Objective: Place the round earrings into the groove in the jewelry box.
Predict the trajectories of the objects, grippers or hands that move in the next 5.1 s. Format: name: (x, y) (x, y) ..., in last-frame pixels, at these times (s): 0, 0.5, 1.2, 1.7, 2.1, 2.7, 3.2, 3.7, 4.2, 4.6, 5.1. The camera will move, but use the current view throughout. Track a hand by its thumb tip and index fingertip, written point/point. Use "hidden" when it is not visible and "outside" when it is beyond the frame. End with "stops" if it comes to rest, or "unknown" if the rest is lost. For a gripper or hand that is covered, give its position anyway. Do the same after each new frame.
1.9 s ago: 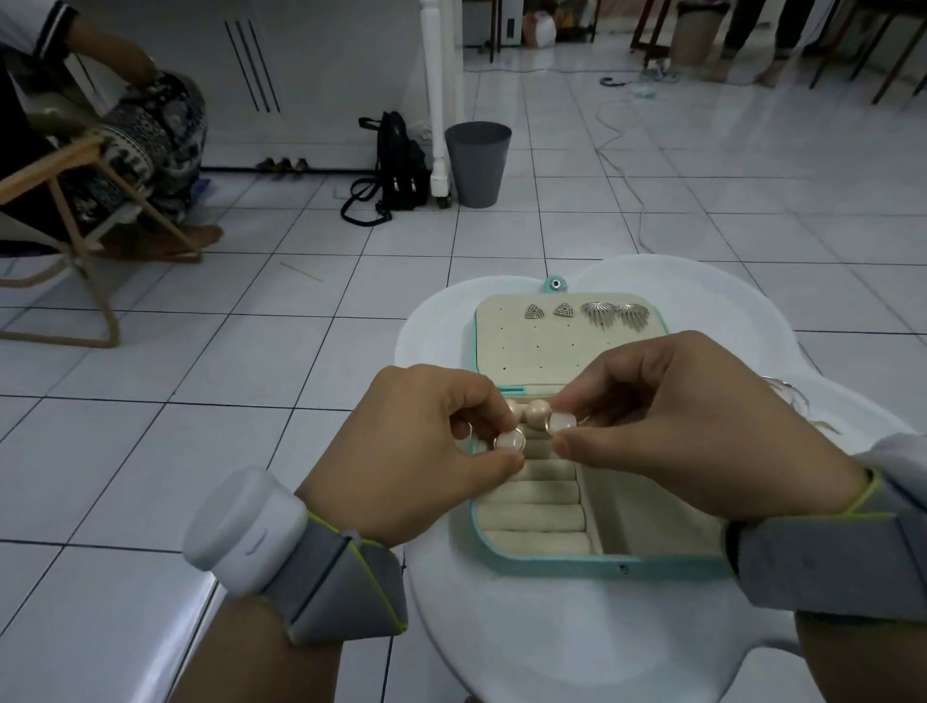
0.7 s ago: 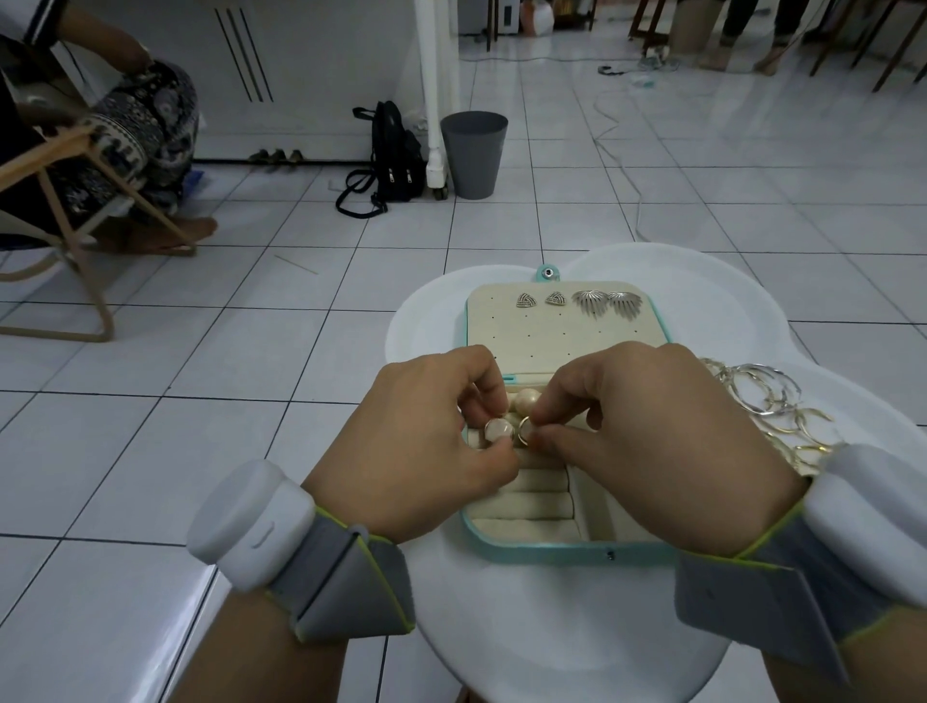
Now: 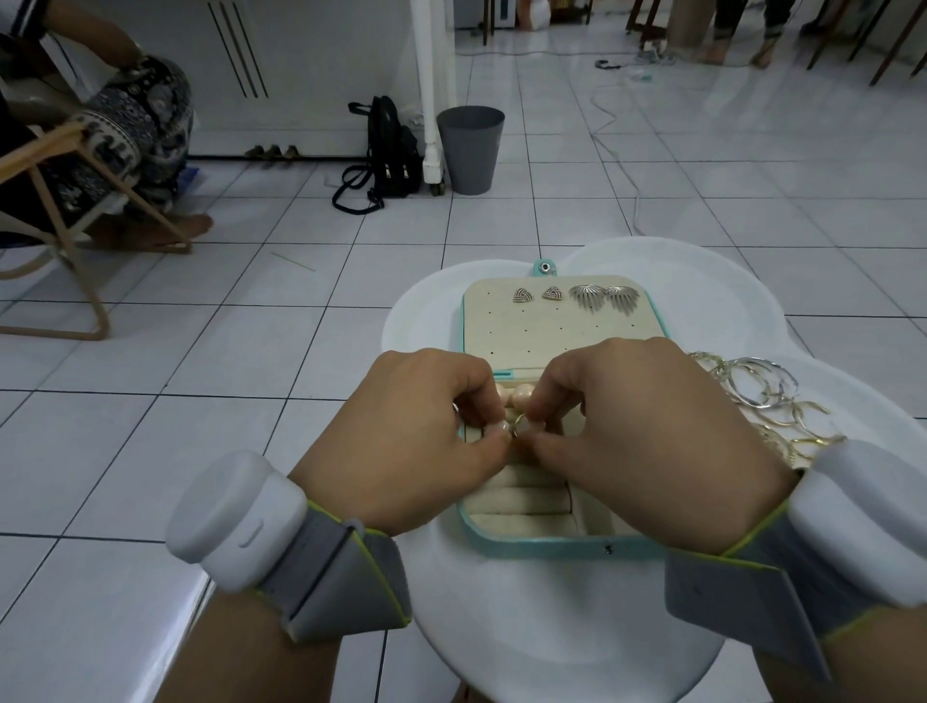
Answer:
left hand: (507, 428)/(503, 428) (508, 422)/(498, 419) (505, 419)/(499, 425) (490, 415)/(496, 417) (507, 424)/(499, 417) (505, 421)/(502, 423) (517, 427)/(500, 420) (504, 429)/(483, 421) (505, 417)/(497, 417) stops
right hand: (515, 421)/(531, 416) (517, 422)/(518, 410) (527, 416)/(520, 421) (537, 416)/(527, 425) (529, 418)/(528, 415) (521, 415)/(525, 415) (530, 418)/(536, 416) (527, 419)/(525, 416) (522, 417)/(512, 414) stops

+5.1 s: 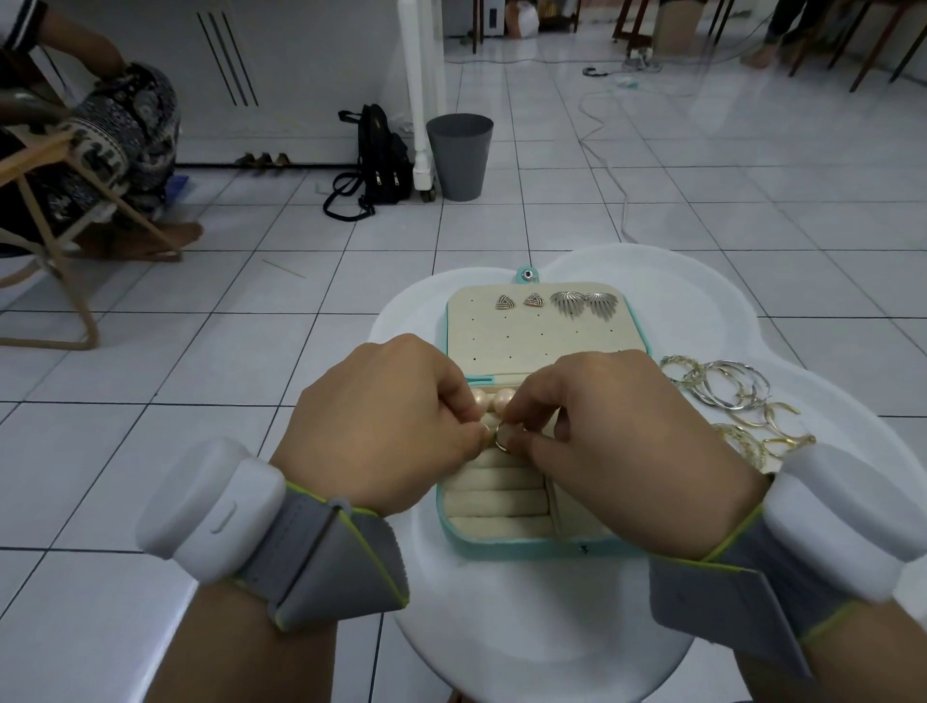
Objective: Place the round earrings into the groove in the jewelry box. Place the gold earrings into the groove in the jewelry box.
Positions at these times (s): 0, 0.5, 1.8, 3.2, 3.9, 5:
gold butterfly-wing earring: hidden hidden (748, 489) (723, 306) (480, 418) (481, 458)
gold butterfly-wing earring: hidden hidden (850, 466) (783, 310) (523, 421) (498, 463)
left hand: (489, 419)/(482, 421) (445, 338)/(439, 367) (780, 453)/(780, 426) (732, 327)/(696, 288) (471, 431)/(459, 391) (476, 461)/(469, 447)
right hand: (500, 421)/(495, 418) (544, 398)/(533, 400) (805, 461)/(803, 439) (743, 333)/(764, 300) (533, 437)/(532, 425) (521, 462)/(509, 467)

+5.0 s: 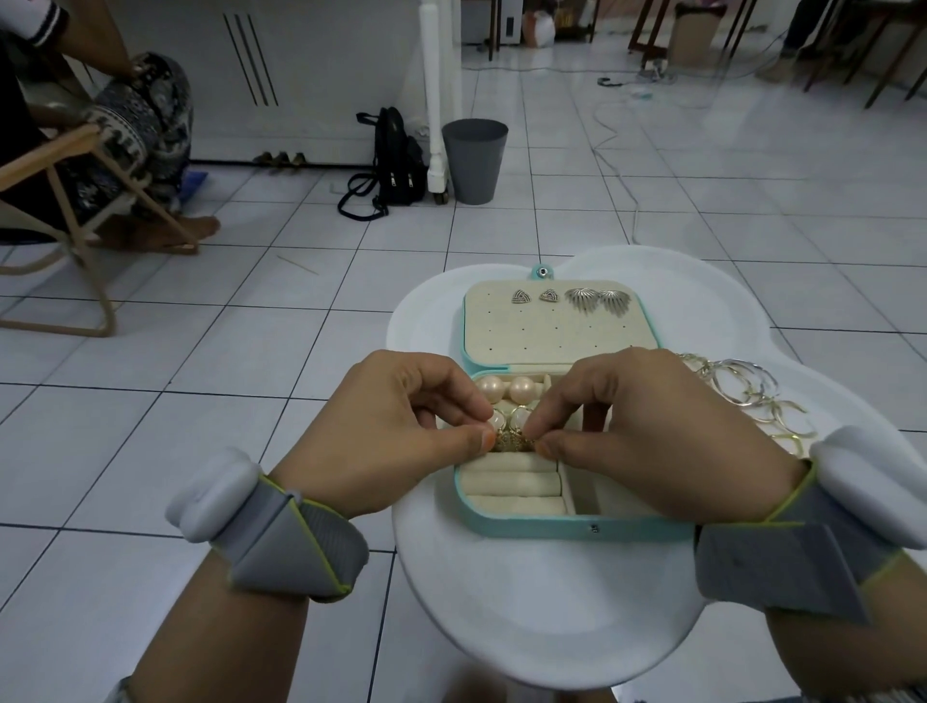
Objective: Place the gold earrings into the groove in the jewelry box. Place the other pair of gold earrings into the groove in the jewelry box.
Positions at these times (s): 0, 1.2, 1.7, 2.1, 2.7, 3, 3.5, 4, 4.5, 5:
small gold flower earring: (736, 513) (736, 513) (736, 513) (736, 513) (736, 513) (736, 513) (734, 512) (816, 406) (831, 339) (750, 327)
small gold flower earring: (811, 478) (811, 478) (811, 478) (811, 478) (816, 478) (815, 462) (832, 438) (848, 395) (862, 349) (769, 328)
left hand: (492, 442)/(487, 427) (498, 440)/(505, 432) (493, 239)/(511, 231) (737, 419)/(746, 405) (819, 468)/(839, 440) (787, 437)/(817, 436) (779, 499)/(801, 484) (825, 405)/(842, 398) (812, 349)/(862, 325) (747, 345)/(772, 313)
right hand: (536, 444)/(525, 447) (538, 440)/(523, 445) (713, 332)/(696, 337) (812, 418)/(799, 416) (816, 487)/(798, 461) (838, 457)/(807, 454) (849, 445)/(838, 438) (871, 395)/(861, 381) (893, 371)/(866, 347) (790, 352)/(803, 333)

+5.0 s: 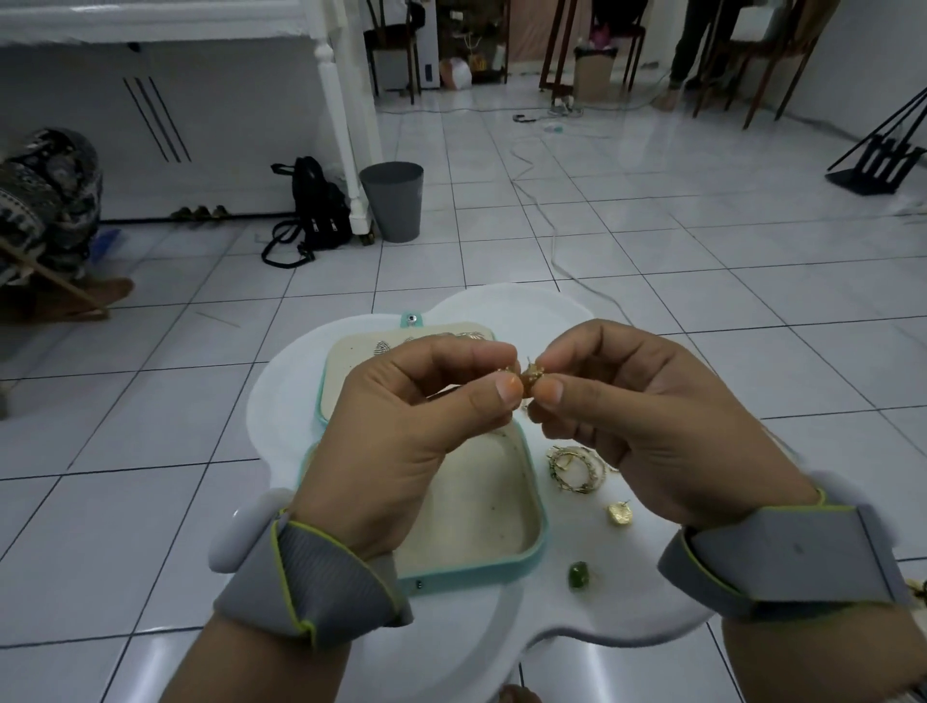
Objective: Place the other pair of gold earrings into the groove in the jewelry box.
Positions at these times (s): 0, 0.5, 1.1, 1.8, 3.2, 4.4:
small gold flower earring: (516, 377) (369, 402) (318, 528) (329, 540) (319, 543) (320, 542)
small gold flower earring: (532, 375) (404, 401) (361, 494) (361, 509) (329, 542) (331, 541)
left hand: (510, 395)/(521, 365) (378, 443)/(359, 407) (302, 542)/(312, 541) (315, 557)/(331, 557) (310, 546)/(333, 534) (314, 540)/(340, 512)
right hand: (543, 398)/(545, 381) (395, 444)/(400, 411) (359, 517)/(353, 505) (359, 533)/(353, 521) (333, 559)/(331, 546) (348, 549)/(336, 550)

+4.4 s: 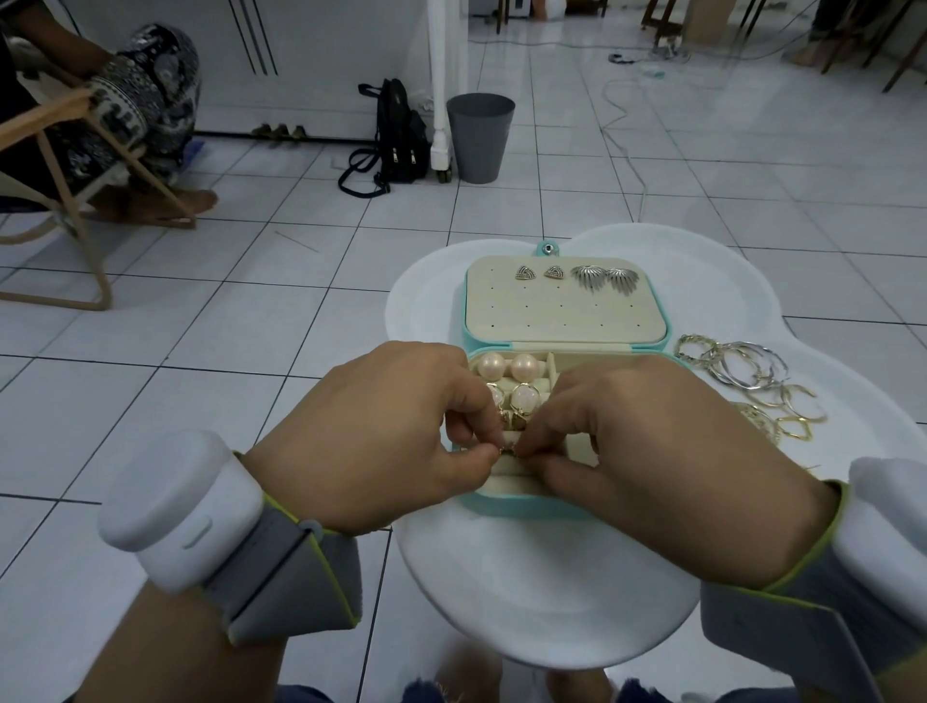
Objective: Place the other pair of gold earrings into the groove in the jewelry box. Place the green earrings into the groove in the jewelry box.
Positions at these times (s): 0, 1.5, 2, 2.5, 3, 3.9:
green stone earring with gold back: hidden hidden (763, 533) (763, 533) (772, 530) (756, 403)
green stone earring with gold back: hidden hidden (802, 478) (802, 478) (800, 480) (798, 381)
left hand: (504, 446)/(515, 425) (493, 432)/(501, 425) (479, 310)/(506, 316) (765, 446)/(791, 438) (828, 529)/(840, 513) (745, 410)/(775, 391)
right hand: (537, 461)/(509, 461) (575, 442)/(556, 444) (706, 335)/(686, 338) (854, 461)/(850, 457) (818, 496)/(817, 477) (819, 373)/(784, 365)

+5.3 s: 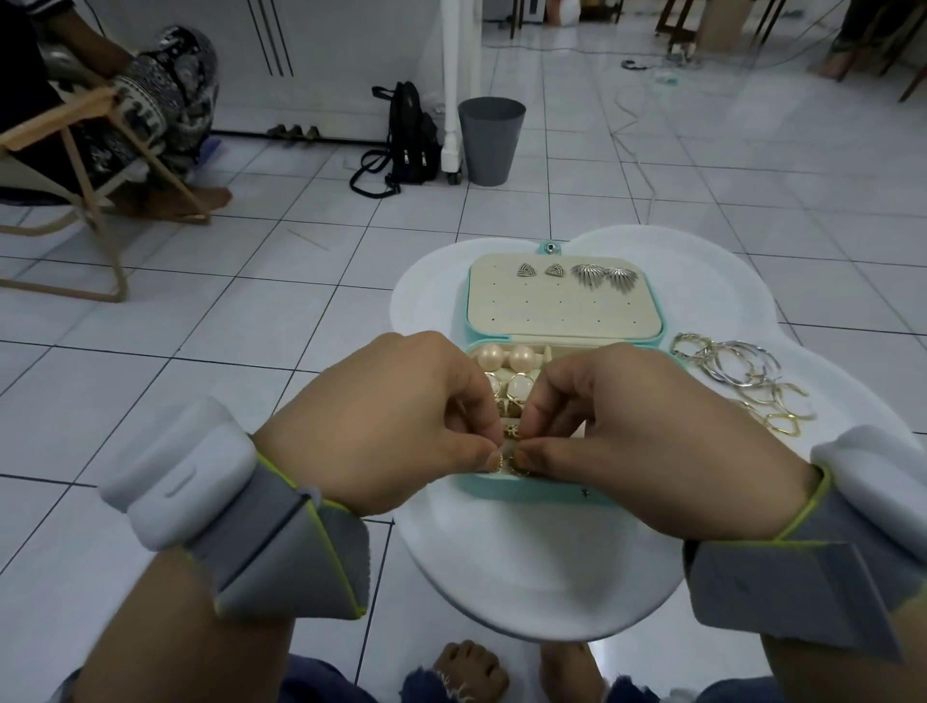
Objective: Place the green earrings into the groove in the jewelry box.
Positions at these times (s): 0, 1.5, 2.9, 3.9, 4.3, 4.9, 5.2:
left hand: (500, 454)/(500, 444) (490, 439)/(447, 413) (486, 426)/(472, 434) (507, 426)/(478, 429) (481, 431)/(494, 433) (479, 302)/(500, 313) (616, 313)/(637, 317)
right hand: (509, 454)/(526, 451) (528, 447)/(562, 434) (538, 451)/(529, 454) (497, 452)/(530, 449) (558, 449)/(519, 443) (668, 355)/(644, 371) (801, 359)/(800, 368)

